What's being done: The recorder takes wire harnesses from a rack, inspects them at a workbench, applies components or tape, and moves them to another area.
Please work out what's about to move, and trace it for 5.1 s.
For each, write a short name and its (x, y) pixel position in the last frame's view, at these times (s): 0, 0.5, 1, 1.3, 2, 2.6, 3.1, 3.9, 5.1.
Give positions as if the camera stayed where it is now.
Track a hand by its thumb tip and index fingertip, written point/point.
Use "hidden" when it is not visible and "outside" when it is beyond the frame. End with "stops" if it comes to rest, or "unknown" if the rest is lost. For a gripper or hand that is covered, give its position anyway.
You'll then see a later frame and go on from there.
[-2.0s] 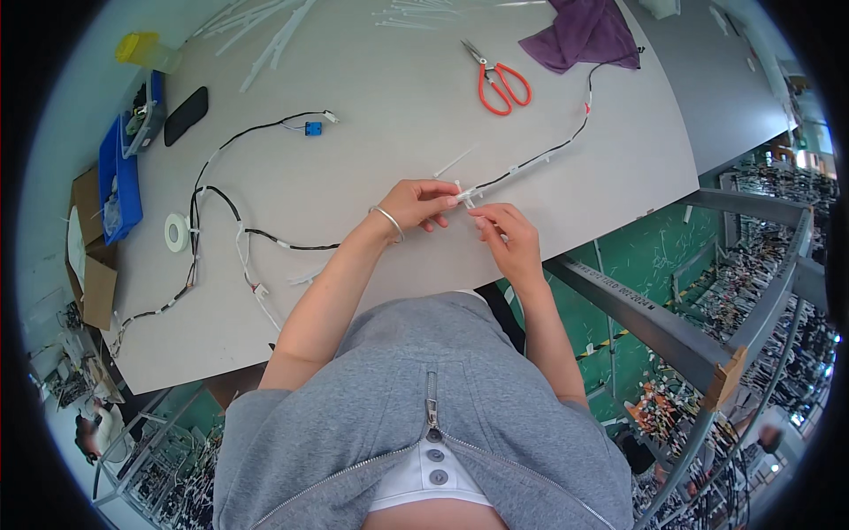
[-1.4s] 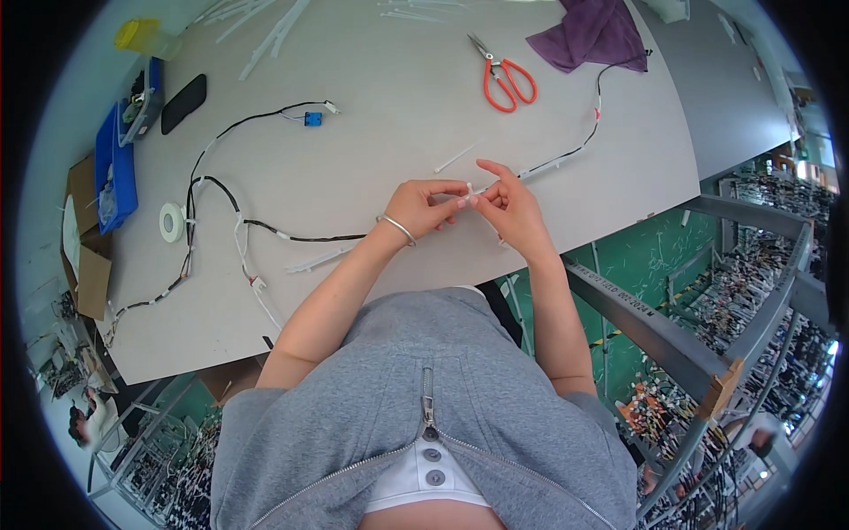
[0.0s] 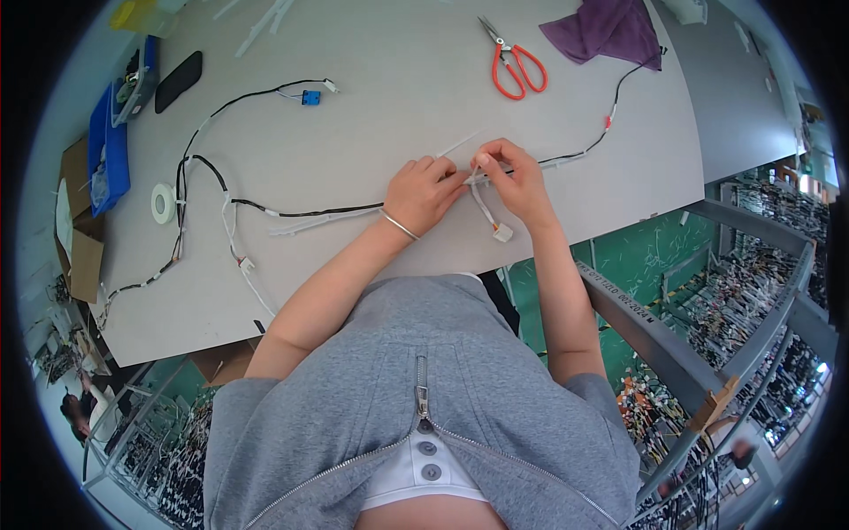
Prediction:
black branched wire harness with blue connector: (272, 212) (271, 212) (272, 211) (272, 211) (273, 212) (271, 209) (272, 210) (298, 217) (304, 218)
left hand: (462, 187)/(464, 175) (460, 191)/(466, 175) (460, 187)/(464, 172) (462, 185)/(467, 172) (461, 189)/(465, 171) (459, 188)/(461, 179) (395, 212)/(397, 174) (404, 196)/(418, 202) (374, 208)/(380, 224)
right hand: (479, 157)/(478, 159) (474, 162)/(471, 162) (488, 164)/(491, 159) (478, 207)/(483, 199) (479, 182)/(484, 170) (475, 183)/(479, 180) (477, 219)/(474, 210) (447, 192)/(434, 176) (450, 178)/(443, 171)

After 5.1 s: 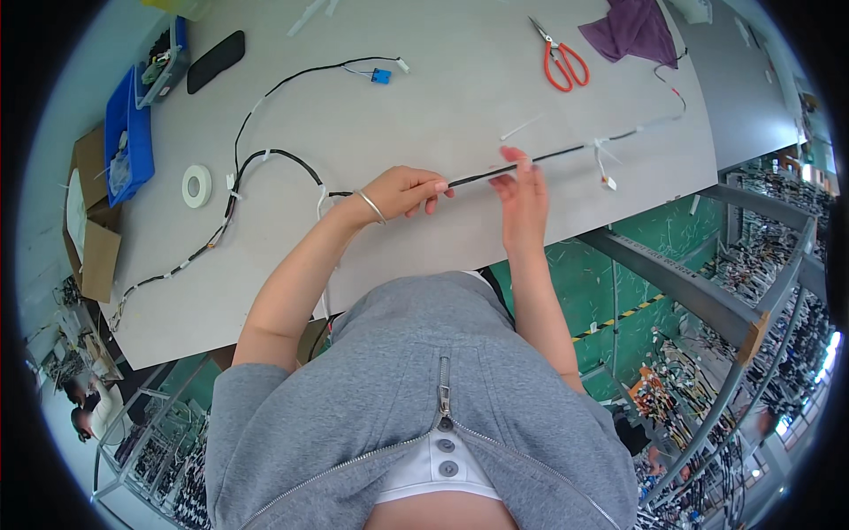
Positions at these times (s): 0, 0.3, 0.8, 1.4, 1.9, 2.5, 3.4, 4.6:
black branched wire harness with blue connector: (371, 197) (385, 198) (379, 205) (409, 198) (404, 181) (399, 185) (405, 185) (399, 181)
white cable tie: (521, 127) (521, 127) (521, 127) (521, 127) (500, 146) (412, 204) (426, 185) (409, 177)
left hand: (447, 187)/(447, 204) (448, 186)/(442, 197) (430, 182)/(433, 200) (415, 195)/(421, 203) (404, 180)/(418, 174) (394, 187)/(403, 180) (404, 188)/(412, 181) (403, 188)/(410, 182)
right hand: (519, 161)/(509, 155) (470, 174)/(463, 172) (468, 176)/(471, 169) (493, 161)/(490, 149) (494, 159)/(498, 154) (413, 193)/(409, 190) (418, 195)/(428, 179) (413, 175)/(421, 172)

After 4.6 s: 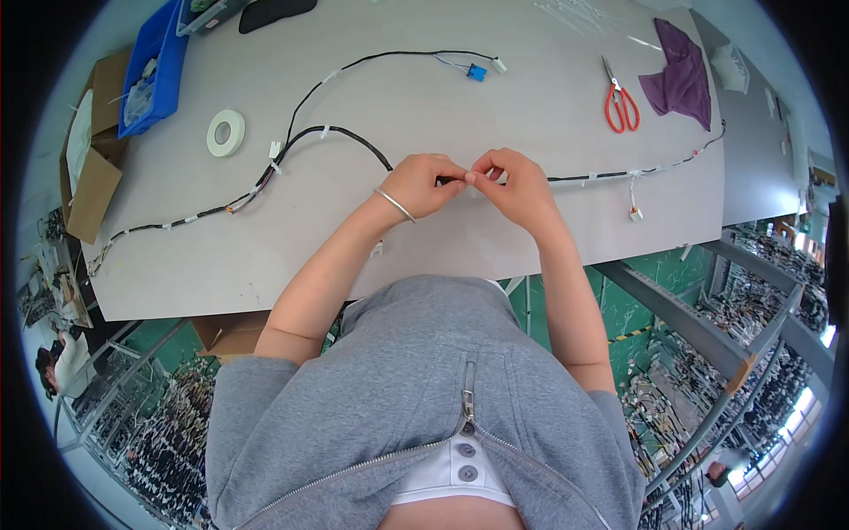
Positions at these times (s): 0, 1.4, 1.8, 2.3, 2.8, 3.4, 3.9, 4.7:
black branched wire harness with blue connector: (458, 179) (460, 184) (444, 188) (431, 190) (398, 188) stops
red-handled scissors: (618, 98) (618, 98) (618, 98) (610, 92) (539, 141) (518, 157) (511, 161) (518, 168)
white cable tie: (471, 178) (472, 169) (455, 182) (436, 186) hidden hidden (399, 167) (401, 167)
left hand: (461, 186)/(467, 182) (460, 192)/(463, 180) (443, 196)/(440, 190) (464, 217)/(480, 199) (440, 193)/(450, 181) stops
right hand: (475, 176)/(481, 175) (475, 155)/(476, 157) (464, 179)/(464, 175) (610, 103)/(622, 82) (553, 161)/(531, 127) (542, 184)/(509, 155) (534, 178)/(506, 161) (533, 186)/(515, 162)

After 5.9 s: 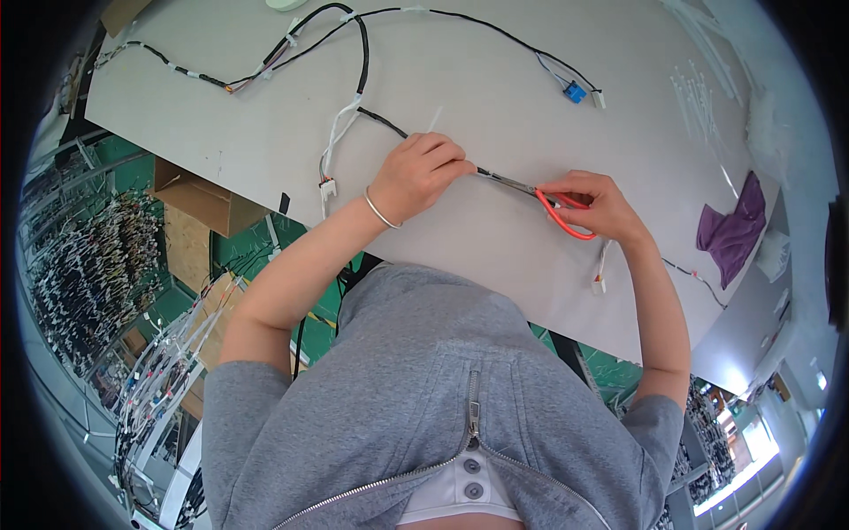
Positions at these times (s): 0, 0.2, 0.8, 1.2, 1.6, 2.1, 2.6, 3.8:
black branched wire harness with blue connector: (418, 142) (421, 142) (438, 134) (443, 84) (478, 3) hidden hidden (135, 500)
red-handled scissors: (550, 201) (556, 203) (693, 176) (683, 193) stops
left hand: (454, 171)/(468, 167) (455, 173)/(469, 169) (274, 190)/(283, 186) (371, 261)/(386, 246) (270, 84)/(268, 66) (132, 135)/(126, 134) outside (183, 511)/(184, 511)
right hand: (559, 214)/(543, 190) (555, 215)/(543, 194) (686, 184)/(695, 167) (468, 94)/(481, 59) (432, 2)/outside unknown

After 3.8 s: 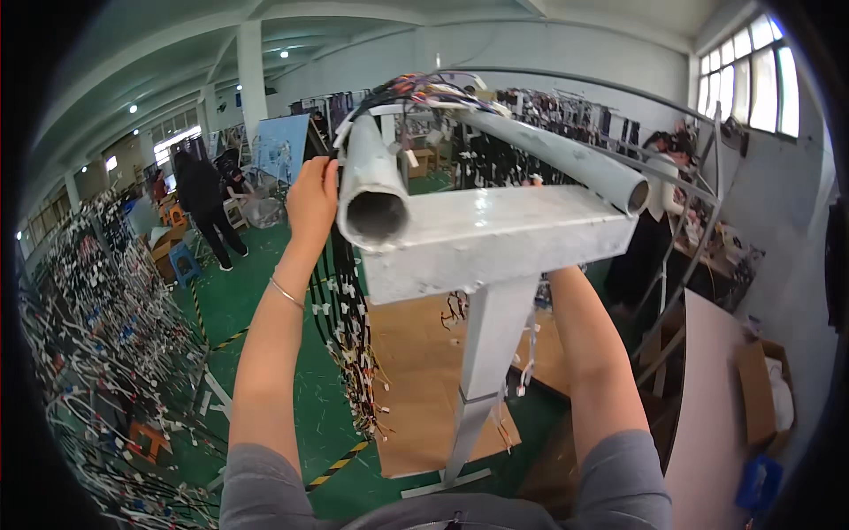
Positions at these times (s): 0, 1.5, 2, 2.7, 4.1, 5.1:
right hand: (552, 194)/(538, 184) outside (216, 526)/(200, 517) unknown

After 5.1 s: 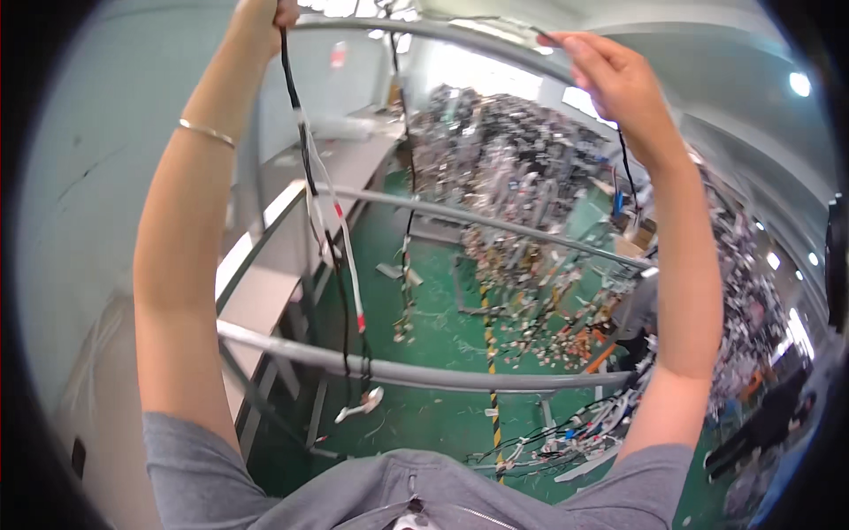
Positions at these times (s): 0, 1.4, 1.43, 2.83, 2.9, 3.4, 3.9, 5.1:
black wire harness with white sleeves: (287, 33) (352, 35) (354, 35) (331, 126) stops
bunch of black wire harnesses: (691, 230) (691, 230) (691, 230) (586, 259) (571, 274) (571, 313) (578, 344) (610, 248)
left hand: outside (259, 161)/(256, 120) (258, 169)/(255, 128) (483, 282)/(491, 243) (505, 267)/(504, 236) (468, 260)/(459, 265) (422, 293)/(426, 275) (407, 383)/(426, 360)
right hand: (572, 43)/(546, 39) (446, 8)/(451, 27) (439, 18)/(444, 34) (606, 111)/(608, 145) (566, 104)/(573, 133) (630, 180)/(622, 177) (629, 235)/(637, 207) (597, 156)/(597, 130)

